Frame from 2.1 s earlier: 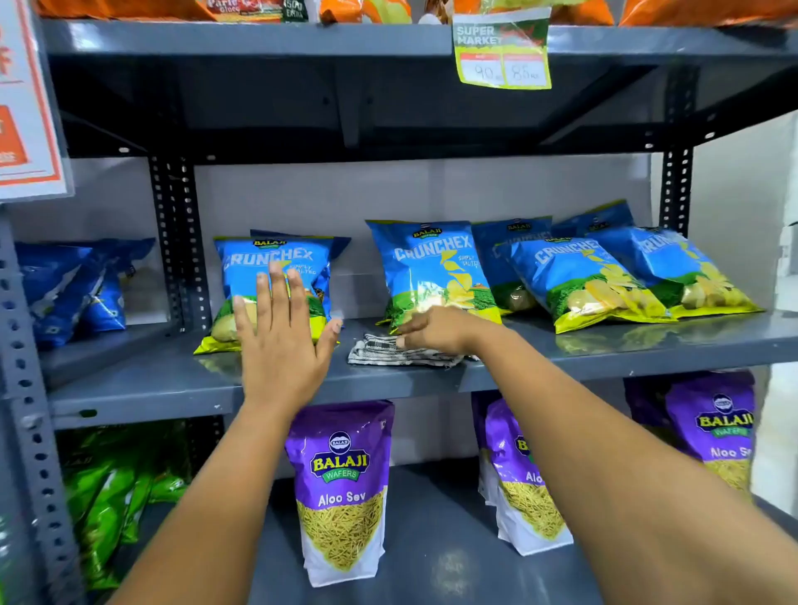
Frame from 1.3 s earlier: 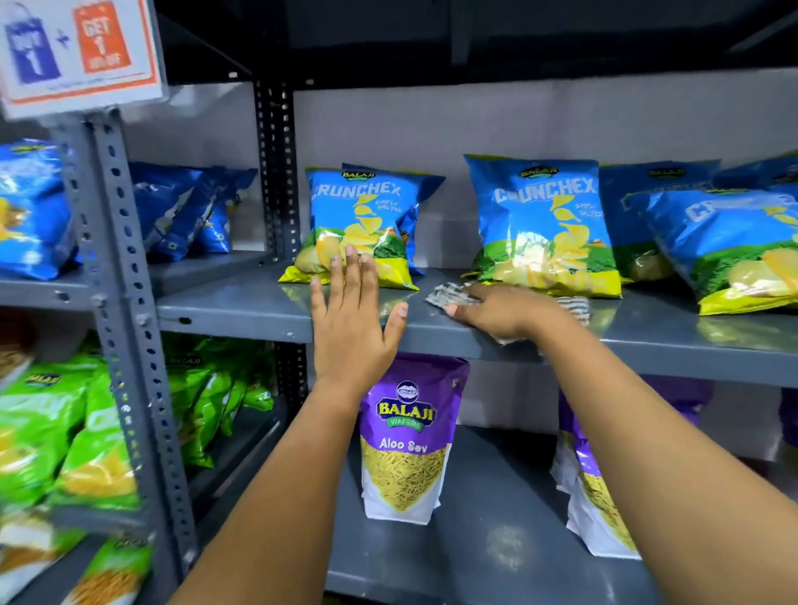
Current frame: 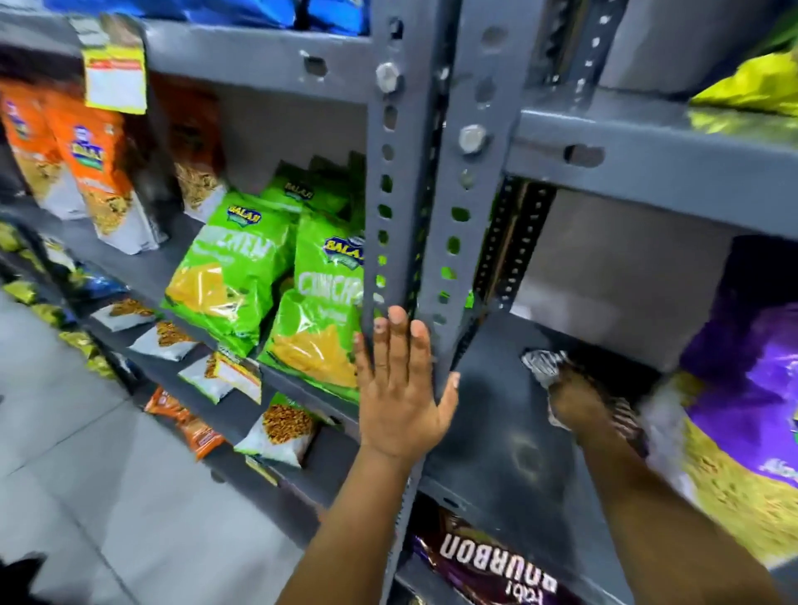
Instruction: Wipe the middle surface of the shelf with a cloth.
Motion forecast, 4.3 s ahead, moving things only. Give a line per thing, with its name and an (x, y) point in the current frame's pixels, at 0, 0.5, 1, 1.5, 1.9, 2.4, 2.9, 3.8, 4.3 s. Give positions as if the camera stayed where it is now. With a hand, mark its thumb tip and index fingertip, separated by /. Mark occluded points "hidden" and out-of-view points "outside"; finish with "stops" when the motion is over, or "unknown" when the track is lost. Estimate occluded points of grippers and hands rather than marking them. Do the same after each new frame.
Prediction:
black and white striped cloth: (567, 389) (558, 385) (533, 343) (514, 417) (540, 463) (490, 449) (509, 437) (608, 508) (571, 469)
left hand: (454, 365)/(409, 315) (451, 364)/(409, 316) (449, 365)/(408, 315) (449, 367)/(409, 314) (446, 371)/(411, 314) (447, 367)/(410, 317) (445, 373)/(409, 315) (432, 388)/(401, 327) (420, 389)/(396, 329)
right hand: (558, 383)/(561, 374) (542, 374)/(544, 375) (463, 344)/(472, 331) (505, 413)/(491, 391) (512, 451)/(503, 436) (480, 471)/(459, 447) (493, 451)/(483, 428) (638, 500)/(621, 470) (539, 467)/(571, 432)

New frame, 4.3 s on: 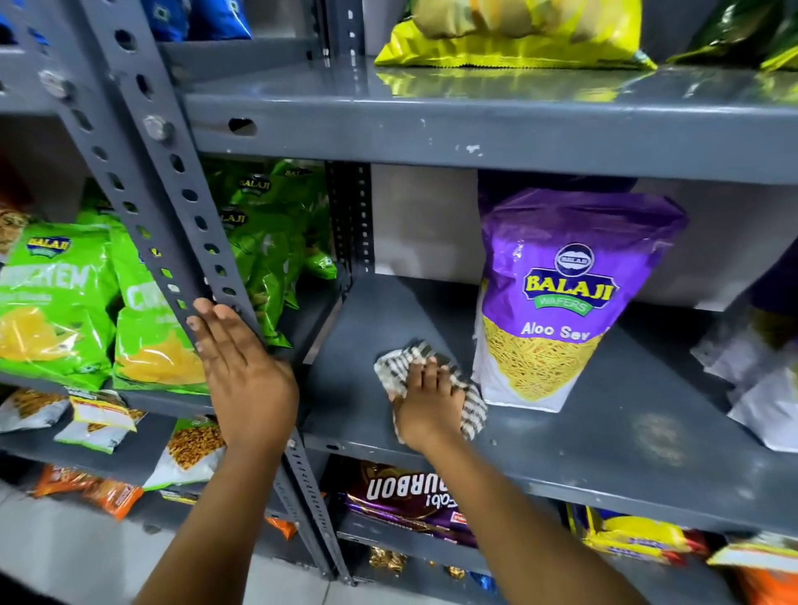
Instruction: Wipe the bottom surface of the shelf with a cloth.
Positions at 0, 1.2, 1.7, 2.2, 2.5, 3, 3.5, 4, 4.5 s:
black and white striped cloth: (426, 384) (627, 410) (616, 334) (649, 421) (607, 360) (662, 447) (678, 463) (630, 440) outside
left hand: (260, 359)/(214, 312) (476, 409)/(443, 382) (486, 409)/(443, 382) (478, 407)/(447, 379) (486, 409)/(445, 395) (479, 409)/(446, 382) stops
right hand: (400, 392)/(423, 356) (657, 433)/(632, 385) (601, 350)/(592, 332) (678, 417)/(639, 406) (619, 365)/(590, 341) (681, 444)/(632, 410) (705, 457)/(650, 423) (543, 451)/(573, 399) (771, 509)/(747, 463)

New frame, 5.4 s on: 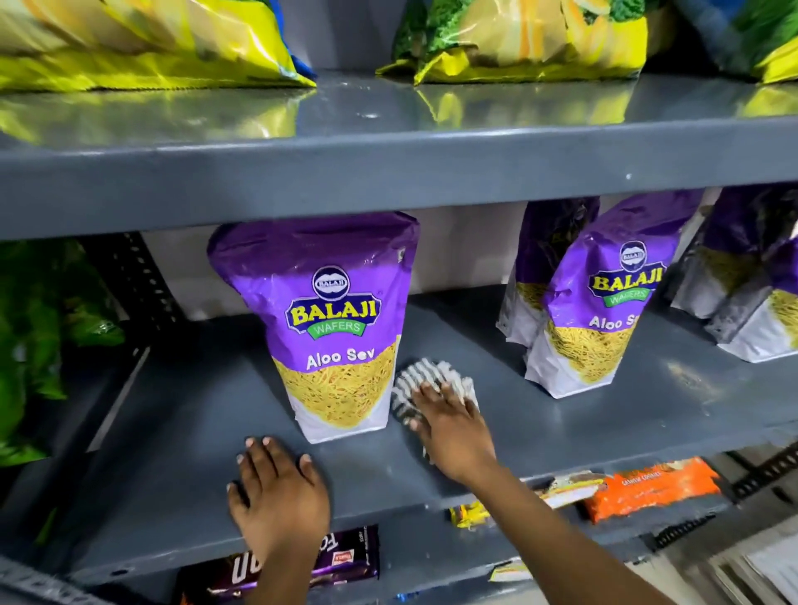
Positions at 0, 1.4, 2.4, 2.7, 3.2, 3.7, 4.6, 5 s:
black and white striped cloth: (434, 392) (690, 424) (653, 314) (616, 327) (652, 328) (672, 345) (649, 309) (728, 380)
left hand: (307, 462)/(273, 456) (524, 430)/(491, 414) (536, 403)/(491, 394) (529, 419)/(497, 421) (530, 409)/(491, 406) (532, 409)/(489, 406) (532, 412)/(494, 411) (535, 407)/(493, 389)
right hand: (416, 411)/(410, 382) (689, 461)/(660, 437) (675, 321)/(651, 301) (593, 299)/(587, 298) (642, 316)/(646, 312) (668, 331)/(678, 327) (607, 315)/(630, 299) (703, 388)/(703, 377)

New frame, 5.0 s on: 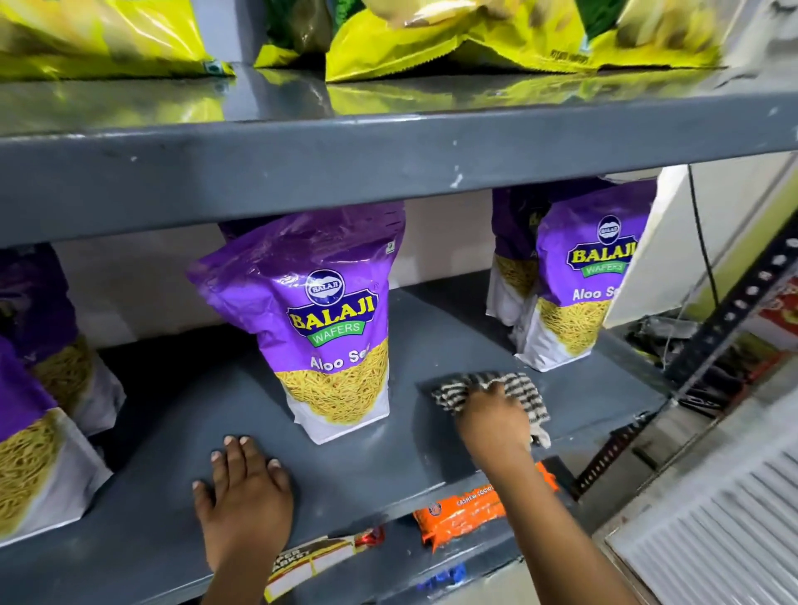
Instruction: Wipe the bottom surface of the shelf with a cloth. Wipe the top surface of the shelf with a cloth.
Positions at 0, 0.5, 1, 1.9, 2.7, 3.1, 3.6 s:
black and white striped cloth: (496, 399) (446, 393) (642, 462) (599, 397) (198, 550) outside outside
left hand: (272, 464)/(245, 442) (266, 463)/(244, 441) (267, 466)/(243, 444) (265, 465)/(238, 441) outside outside outside
right hand: (471, 412)/(479, 397) (391, 418)/(428, 376) (606, 469)/(612, 469) (599, 443)/(593, 400) outside/(164, 545) outside outside

